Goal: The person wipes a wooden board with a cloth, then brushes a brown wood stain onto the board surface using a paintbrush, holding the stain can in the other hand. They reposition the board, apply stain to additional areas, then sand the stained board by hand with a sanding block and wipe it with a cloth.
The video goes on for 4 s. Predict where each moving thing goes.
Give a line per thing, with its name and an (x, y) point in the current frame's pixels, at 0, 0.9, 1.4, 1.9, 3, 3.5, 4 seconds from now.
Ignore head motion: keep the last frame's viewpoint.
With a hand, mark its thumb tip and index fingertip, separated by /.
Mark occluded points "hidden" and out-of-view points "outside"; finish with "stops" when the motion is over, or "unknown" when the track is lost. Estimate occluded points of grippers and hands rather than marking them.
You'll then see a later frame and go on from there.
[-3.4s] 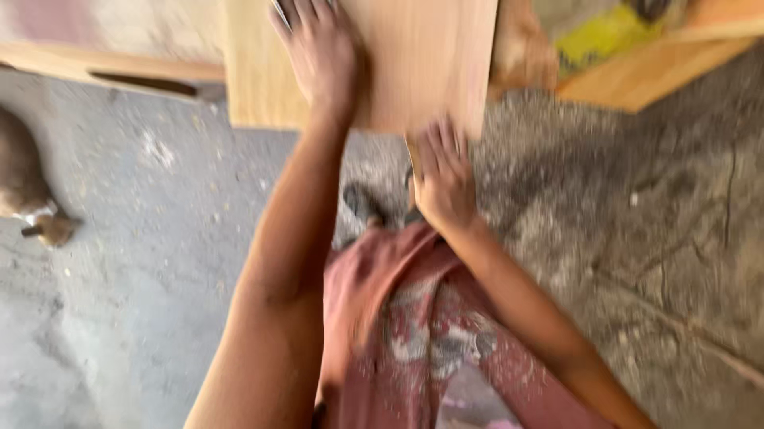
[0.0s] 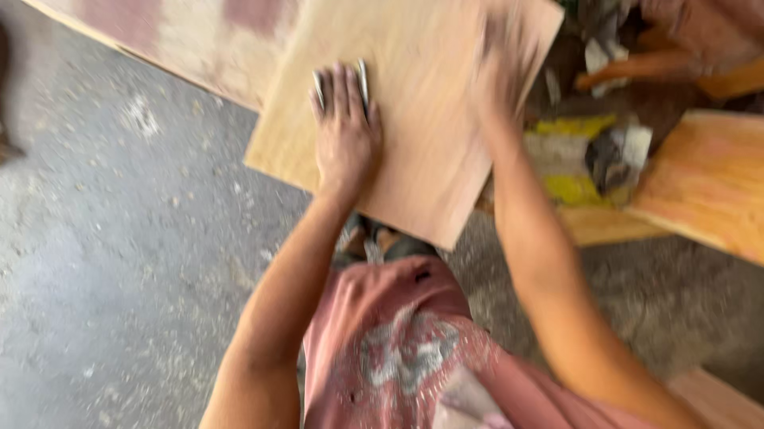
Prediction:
folded pale sandpaper: (340, 87) (340, 84) (297, 107) (310, 187) (670, 75) (725, 16) outside
tan sanding block: (499, 42) (542, 3) (516, 67) (472, 139) hidden hidden hidden
left hand: (378, 97)/(348, 58) (378, 98)/(347, 59) (329, 113)/(282, 83) (335, 155)/(313, 159) (629, 88)/(634, 75) unknown
right hand: (477, 37)/(485, 3) (510, 35)/outside (485, 82)/(476, 56) (465, 169)/(440, 150) outside outside unknown

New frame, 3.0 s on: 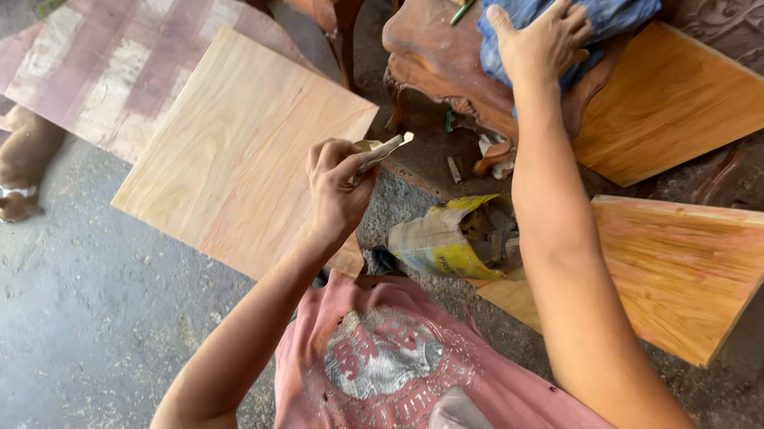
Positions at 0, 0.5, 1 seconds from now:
folded pale sandpaper: (380, 153) (424, 114) (466, 77)
blue cloth: (567, 30) (669, 132) hidden
right hand: (484, 19)/outside (677, 124)/(676, 119) unknown

